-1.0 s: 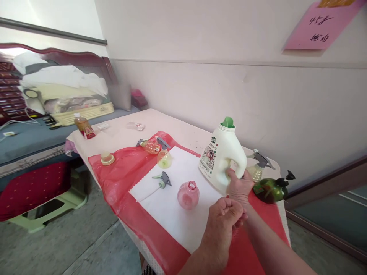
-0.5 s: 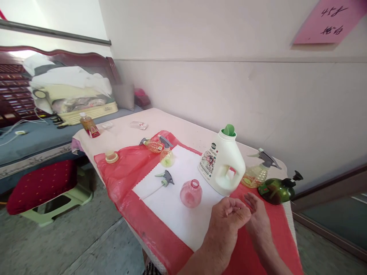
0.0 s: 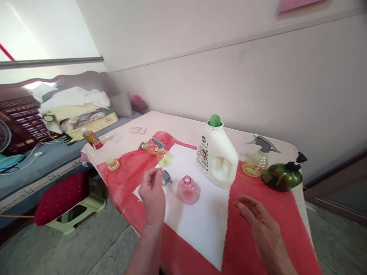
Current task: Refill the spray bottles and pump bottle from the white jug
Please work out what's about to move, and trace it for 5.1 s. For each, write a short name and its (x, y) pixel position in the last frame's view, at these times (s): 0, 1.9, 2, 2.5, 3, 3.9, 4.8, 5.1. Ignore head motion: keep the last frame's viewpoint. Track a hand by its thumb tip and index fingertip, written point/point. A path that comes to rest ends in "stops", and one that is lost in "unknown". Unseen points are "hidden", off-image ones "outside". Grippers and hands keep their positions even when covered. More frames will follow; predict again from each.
pink clear bottle: (188, 191) (198, 189) (204, 190) (219, 202) (221, 206) (226, 214) (259, 258) (242, 242)
grey spray head with green trigger: (166, 178) (263, 178) (265, 179) (235, 187) (238, 189) (215, 169) (240, 197) (228, 191)
left hand: (161, 173)/(162, 172) (204, 198)/(199, 179) (207, 200)/(203, 179) (219, 211)/(218, 186) (225, 213)/(223, 193) (240, 219)/(221, 181) outside/(263, 208) (260, 243)/(246, 205)
right hand: (240, 202)/(241, 198) (272, 192)/(267, 185) (273, 195)/(268, 188) (240, 204)/(235, 193) (231, 201)/(233, 191) (286, 190)/(264, 180) (274, 228)/(247, 186) (245, 211)/(242, 180)

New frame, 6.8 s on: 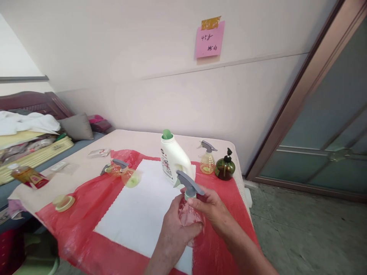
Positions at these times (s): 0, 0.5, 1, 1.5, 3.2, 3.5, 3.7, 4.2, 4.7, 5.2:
pink clear bottle: (191, 218) (192, 223) (169, 200) (168, 204) (191, 205) (217, 186) (210, 179) (207, 177) stops
grey spray head with green trigger: (189, 185) (191, 185) (138, 179) (138, 182) (185, 181) (222, 165) (214, 160) (208, 159) stops
left hand: (199, 223)/(191, 194) (201, 226)/(198, 199) (164, 192)/(159, 186) (156, 189)/(158, 186) (199, 206)/(182, 187) (186, 197)/(180, 189) (184, 195)/(181, 191) (186, 197)/(186, 195) (180, 200)/(181, 199) (160, 193)/(161, 194)
right hand: (189, 199)/(185, 194) (188, 195)/(184, 194) (189, 194)/(180, 189) (180, 216)/(180, 193) (188, 217)/(196, 188) (208, 187)/(221, 173) (203, 181)/(217, 170) (203, 181)/(218, 170) (199, 197)/(206, 187) (197, 196)/(197, 192)

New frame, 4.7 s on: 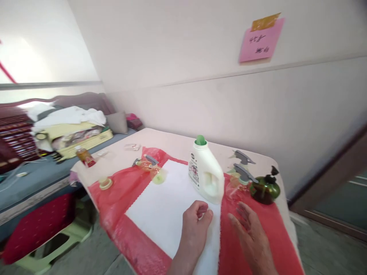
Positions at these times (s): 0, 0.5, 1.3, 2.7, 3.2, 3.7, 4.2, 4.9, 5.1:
yellow-green clear bottle: (158, 176) (158, 176) hidden (201, 227) (200, 226) (193, 230) (163, 225) (179, 212) (179, 212)
grey spray head with orange trigger: (151, 161) (151, 161) hidden (176, 193) (146, 193) (121, 198) (132, 198) (121, 200) (127, 187)
left hand: (210, 211)/(210, 210) (187, 198)/(187, 198) unknown
right hand: (231, 214)/(238, 204) (230, 212)/(227, 208) (224, 213)/(218, 212) (220, 219)/(200, 216) (205, 247)/(206, 212) (195, 245)/(198, 217) (169, 238)/(166, 205) (195, 180)/(211, 174) (195, 170)/(206, 167)

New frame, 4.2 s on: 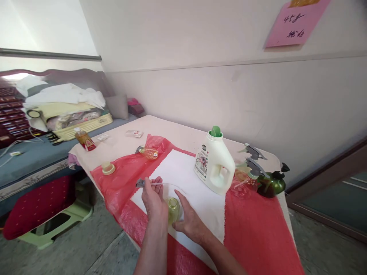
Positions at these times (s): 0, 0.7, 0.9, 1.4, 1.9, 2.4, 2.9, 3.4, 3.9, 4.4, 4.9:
white detergent jug: (214, 162) (214, 160) (215, 160) (246, 207) (276, 216) (277, 220) (277, 216) (275, 215) (275, 213) stops
yellow-green clear bottle: (173, 211) (188, 201) stops
grey spray head with orange trigger: (143, 184) (133, 185) (137, 173) (168, 188) (170, 198) stops
left hand: (149, 177)/(155, 180) (137, 179)/(143, 180) (149, 173)/(147, 174) (169, 184)/(164, 182) (231, 203)/(216, 189) (212, 193)/(222, 190) (210, 193)/(225, 192) (208, 192)/(227, 192) stops
right hand: (178, 223)/(176, 193) (207, 171)/(222, 166) (208, 161)/(218, 159) (229, 201)/(242, 195) (246, 217)/(257, 188) (256, 217)/(248, 192) (255, 220)/(237, 199) (258, 218)/(241, 198) (252, 216)/(238, 198) (254, 217)/(238, 199) (254, 217)/(236, 200)

